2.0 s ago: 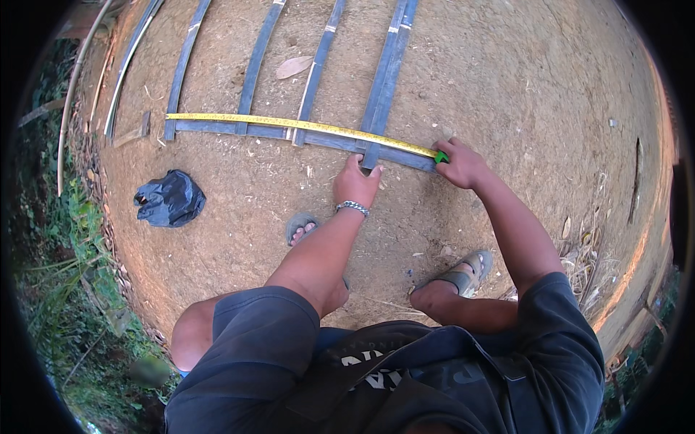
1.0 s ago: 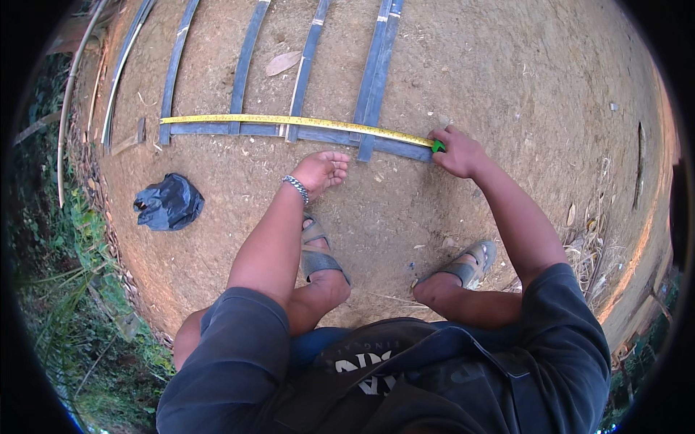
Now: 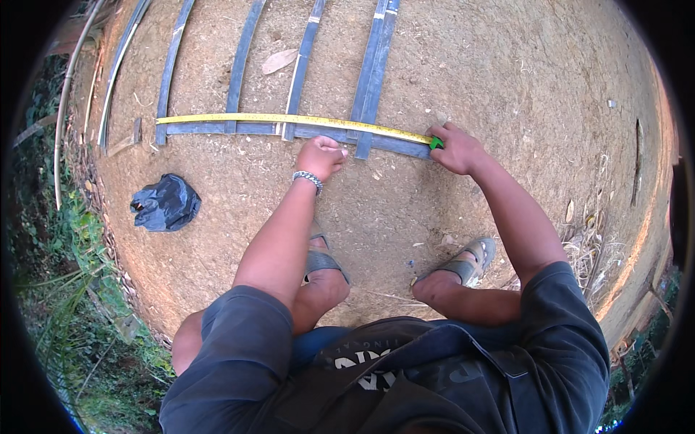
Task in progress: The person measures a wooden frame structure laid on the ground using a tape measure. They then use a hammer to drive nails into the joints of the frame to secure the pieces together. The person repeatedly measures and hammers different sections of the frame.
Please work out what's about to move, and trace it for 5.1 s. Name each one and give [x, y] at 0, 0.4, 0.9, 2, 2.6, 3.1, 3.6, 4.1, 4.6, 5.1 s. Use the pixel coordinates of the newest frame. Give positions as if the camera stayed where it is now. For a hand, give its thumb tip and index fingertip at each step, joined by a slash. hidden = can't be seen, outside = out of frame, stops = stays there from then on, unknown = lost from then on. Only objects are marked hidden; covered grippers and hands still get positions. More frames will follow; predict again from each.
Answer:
dark bamboo slat: [386, 38] [386, 38] [386, 38] [387, 31] [389, 21] stops
left hand: [345, 153]/[338, 148] [354, 149]/[348, 146] [354, 149]/[347, 147] [376, 153]/[358, 156] [376, 149]/[363, 154] [381, 163]/[353, 159] [375, 161]/[349, 164] [365, 147]/[352, 162] [374, 166]/[354, 163] [365, 144]/[349, 162]

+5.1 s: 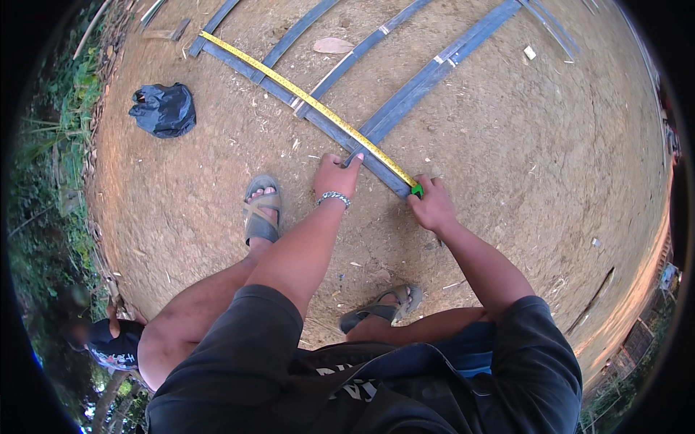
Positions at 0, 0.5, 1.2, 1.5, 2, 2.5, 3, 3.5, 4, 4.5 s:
green tape measure: [417, 191] [418, 191] [419, 191] [417, 191] [417, 190] [418, 190] [417, 191] [406, 174] [454, 211] [458, 209]
left hand: [360, 157]/[338, 163] [363, 156]/[341, 165] [364, 155]/[341, 165] [349, 157]/[339, 168] [337, 156]/[337, 162] [362, 157]/[340, 170] stops
right hand: [411, 196]/[417, 179] [414, 197]/[420, 180] [414, 197]/[420, 180] [414, 197]/[419, 180] [413, 197]/[419, 179] [412, 197]/[419, 180] [412, 198]/[419, 181] [403, 175]/[400, 167] [462, 195]/[461, 193] [469, 194]/[486, 198]

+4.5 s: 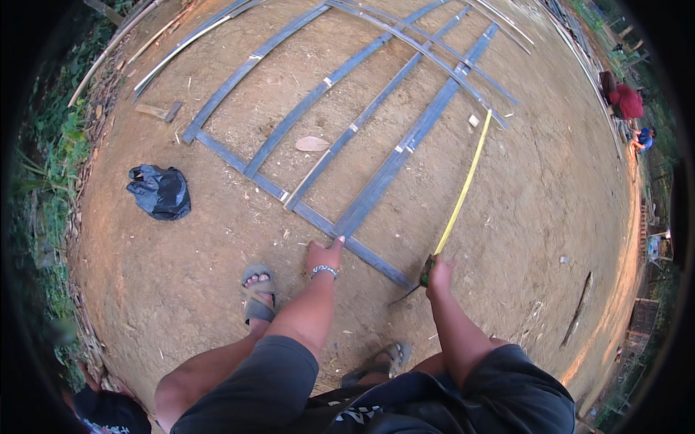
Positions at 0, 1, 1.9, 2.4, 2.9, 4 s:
green tape measure: [428, 270] [448, 244] stops
wooden-handled hatchet hammer: [160, 112] [160, 112] [160, 112] [160, 112] [160, 112] [138, 90]
left hand: [344, 238]/[322, 248] [343, 239]/[321, 248] [346, 240]/[325, 250] [256, 186]/[251, 194] [179, 125]/[173, 117] [122, 98]/[120, 89]
right hand: [435, 256]/[450, 255] [380, 238]/[400, 209] [351, 235]/[367, 192] [351, 235]/[382, 198] [371, 251]/[399, 216] [350, 242]/[386, 208]

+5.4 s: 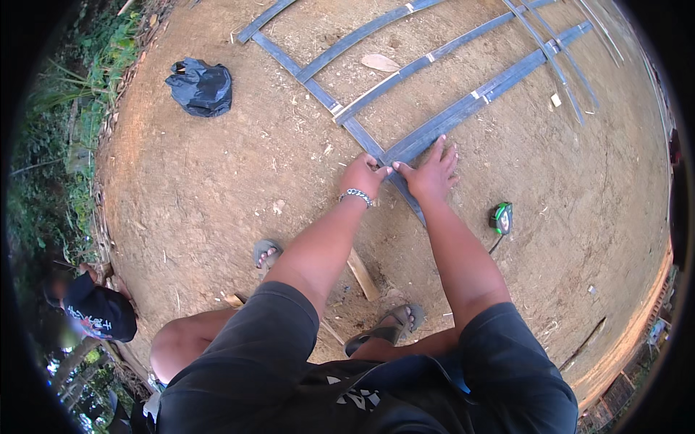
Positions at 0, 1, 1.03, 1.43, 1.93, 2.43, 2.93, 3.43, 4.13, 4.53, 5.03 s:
wooden-handled hatchet hammer: [357, 267] [357, 267] [357, 267] [357, 267] [357, 267] [357, 267] [357, 267] [346, 239] [438, 192] [415, 176] [413, 177]
small metal nail: hidden hidden hidden [380, 229] [377, 236] [378, 227] [372, 229] [328, 180] [384, 169] stops
left hand: [389, 171]/[374, 166] [370, 215]/[372, 202] [372, 217]/[373, 204] [373, 216]/[379, 202] [368, 224]/[374, 212] [376, 233]/[375, 225] [371, 227]/[373, 229] [329, 180]/[327, 178] [383, 169]/[380, 168] [388, 169]/[385, 167] [388, 171]/[387, 168]
right hand: [398, 166]/[445, 138] [375, 239]/[383, 228] [376, 240]/[384, 230] [378, 238]/[384, 228] [377, 236]/[378, 238] [383, 224]/[383, 227] [377, 231]/[373, 232] [354, 274]/[362, 244] [425, 216]/[438, 204] [416, 206]/[425, 190] [417, 208]/[423, 192]

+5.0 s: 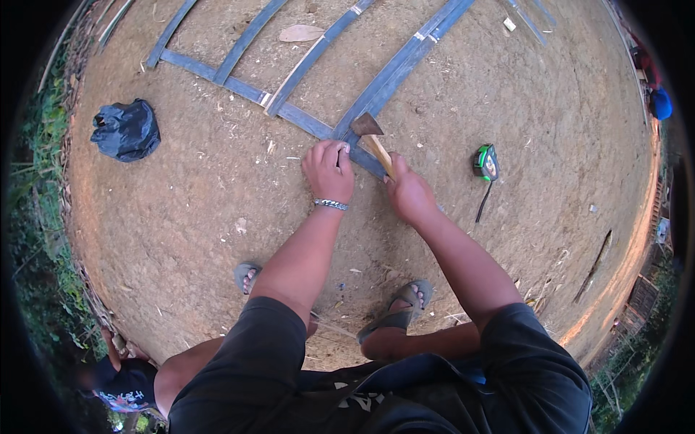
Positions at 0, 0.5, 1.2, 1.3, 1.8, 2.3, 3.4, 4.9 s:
wooden-handled hatchet hammer: [376, 146] [379, 150] [372, 160] [371, 160] [374, 163] [378, 163] [373, 164] [385, 147]
right hand: [390, 179]/[392, 159] [392, 181]/[393, 157] [392, 192]/[389, 163] [393, 192]/[389, 165] [395, 193]/[391, 165] [397, 194]/[392, 163] [403, 198]/[394, 168] [403, 176]/[401, 153]

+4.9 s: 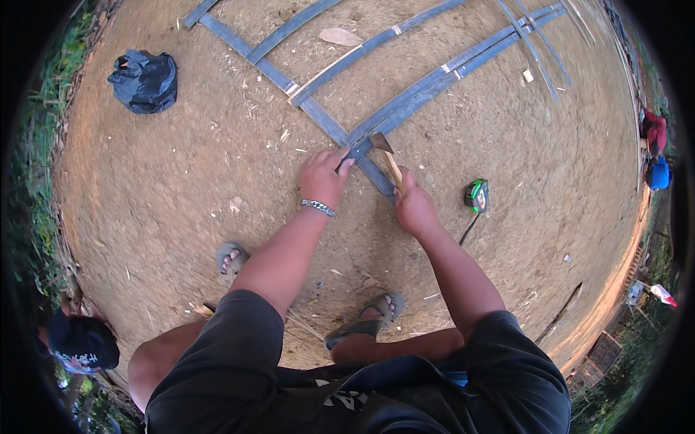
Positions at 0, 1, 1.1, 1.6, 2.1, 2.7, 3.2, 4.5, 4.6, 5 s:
wooden-handled hatchet hammer: [390, 162] [392, 174] [384, 175] [405, 190] [388, 174] [389, 175] [391, 183] [381, 174] [404, 191] [382, 175]
right hand: [400, 192]/[402, 170] [397, 208]/[398, 177] [396, 207]/[398, 181] [396, 213]/[401, 185] [393, 206]/[399, 177] [395, 205]/[399, 177] [391, 209]/[397, 183] [387, 206]/[392, 179] [391, 210]/[398, 183] [391, 204]/[395, 179]

